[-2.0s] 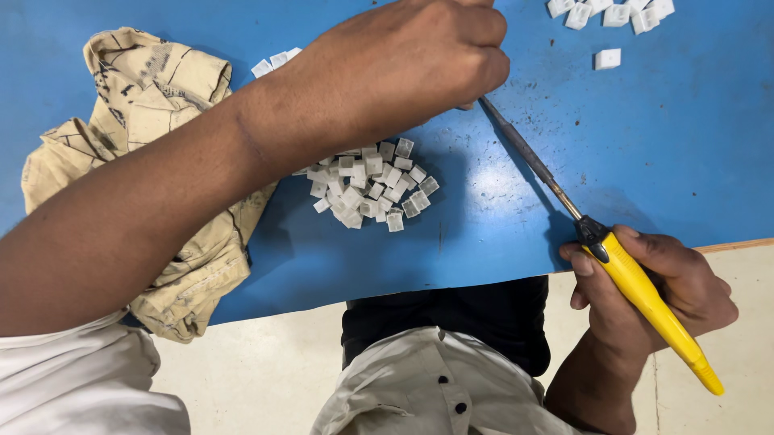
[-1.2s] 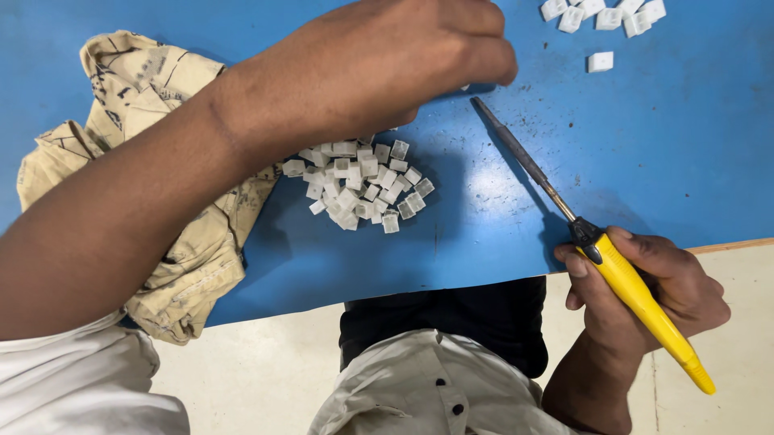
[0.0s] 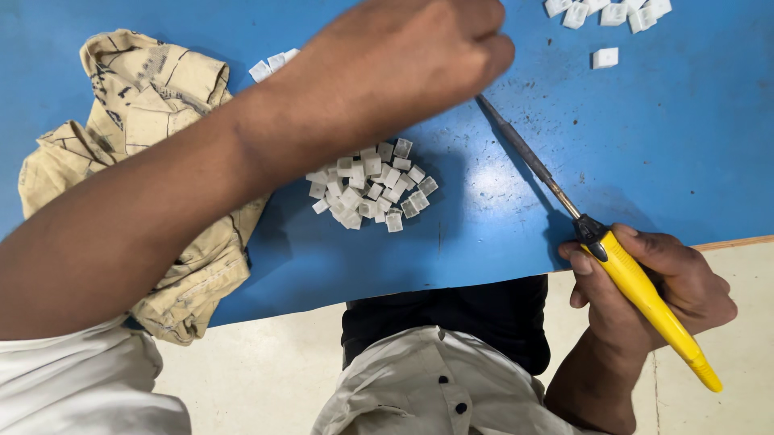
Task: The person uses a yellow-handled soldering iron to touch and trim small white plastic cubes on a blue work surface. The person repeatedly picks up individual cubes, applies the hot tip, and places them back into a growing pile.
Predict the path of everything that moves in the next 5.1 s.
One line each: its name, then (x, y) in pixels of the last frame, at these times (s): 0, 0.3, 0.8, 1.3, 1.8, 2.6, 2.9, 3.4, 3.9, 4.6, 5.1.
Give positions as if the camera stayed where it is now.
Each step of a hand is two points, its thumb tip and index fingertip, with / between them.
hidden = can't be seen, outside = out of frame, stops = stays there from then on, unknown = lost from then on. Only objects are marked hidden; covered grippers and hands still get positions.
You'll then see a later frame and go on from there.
small white plastic cube: (505, 55) (519, 41) (550, 11) stops
small white plastic cube: hidden hidden hidden (456, 80) (479, 93) (475, 75) (469, 84) (477, 96) (502, 73) (546, 32) (546, 32)
left hand: (458, 62)/(467, 52) (452, 82)/(448, 58) (395, 126)/(408, 85) (447, 79)/(445, 63) (466, 78)/(456, 77) (458, 66)/(471, 53) (464, 95)/(455, 69) (465, 85)/(459, 78) (468, 76)/(467, 73) (411, 132)/(404, 88) (460, 82)/(464, 51)

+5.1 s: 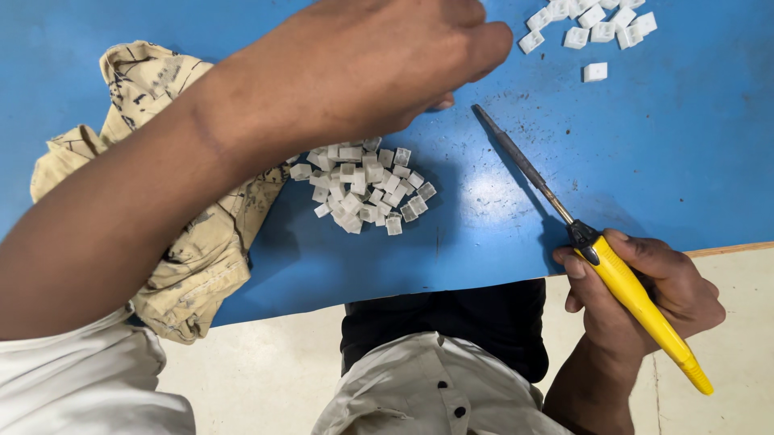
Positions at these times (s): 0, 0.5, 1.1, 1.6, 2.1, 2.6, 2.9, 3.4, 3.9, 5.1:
small white plastic cube: hidden (454, 89) (474, 103) (471, 84) (457, 92) (478, 77) (492, 67) (518, 48) stops
left hand: (454, 89)/(457, 59) (449, 85)/(433, 72) (460, 92)/(451, 85) (460, 75)/(480, 60) (450, 97)/(444, 76) (455, 90)/(451, 86) (459, 80)/(459, 79) (444, 114)/(467, 68) (418, 198)/(435, 172) (458, 83)/(446, 75)

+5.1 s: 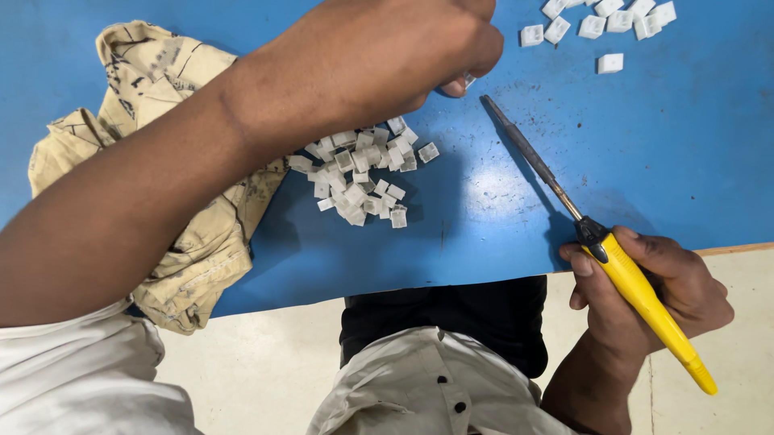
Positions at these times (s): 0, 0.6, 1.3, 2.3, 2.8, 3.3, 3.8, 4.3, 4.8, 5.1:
small white plastic cube: (468, 81) (476, 93) (470, 74) hidden hidden (515, 8) stops
small white plastic cube: (428, 152) (428, 152) (428, 152) (428, 152) (428, 152) (441, 119) (455, 81) (472, 85) (483, 89) (477, 79)
left hand: (463, 70)/(451, 62) (471, 85)/(460, 76) (457, 64)/(460, 52) (463, 78)/(454, 74) (455, 62)/(463, 52) (437, 154)/(430, 108) (458, 95)/(443, 66) (465, 79)/(446, 69) (461, 79)/(455, 72) (459, 68)/(459, 57)

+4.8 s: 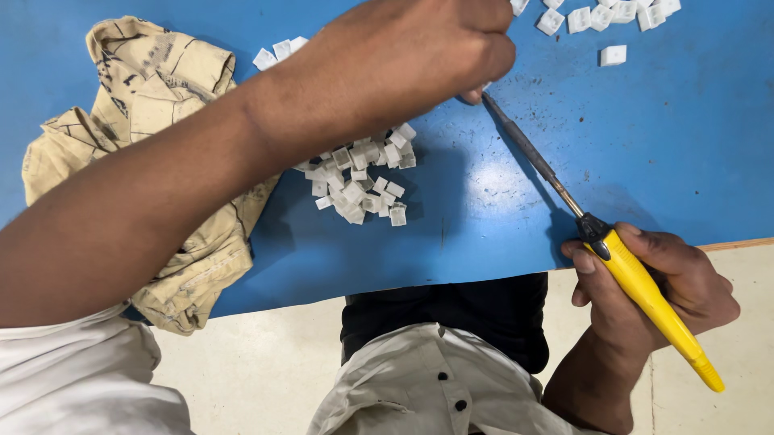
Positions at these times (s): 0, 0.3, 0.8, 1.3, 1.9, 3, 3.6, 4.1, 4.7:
small white plastic cube: (485, 87) (479, 77) (467, 78) (477, 91) hidden (533, 20) stops
small white plastic cube: hidden hidden hidden hidden hidden hidden (467, 76) (483, 91) (481, 81)
left hand: (464, 77)/(457, 70) (461, 66)/(462, 55) (459, 89)/(456, 64) (455, 77)/(440, 73) (465, 62)/(471, 57) (464, 100)/(459, 77) (462, 72)/(436, 64) (474, 83)/(468, 77) (468, 72)/(466, 60)

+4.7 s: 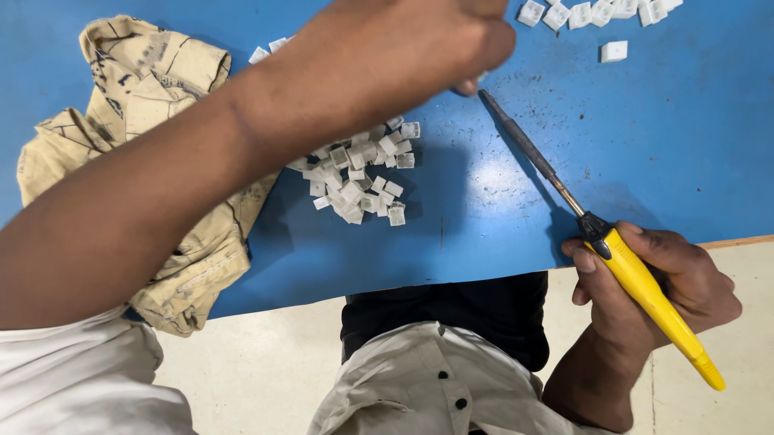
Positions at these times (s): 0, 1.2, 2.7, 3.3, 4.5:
small white plastic cube: (480, 77) hidden (590, 51) stops
small white plastic cube: hidden hidden (459, 86) (480, 90) hidden
left hand: (467, 68)/(465, 56) (452, 65)/(453, 62) (459, 93)/(448, 70) (465, 80)/(451, 74) (470, 72)/(476, 64)

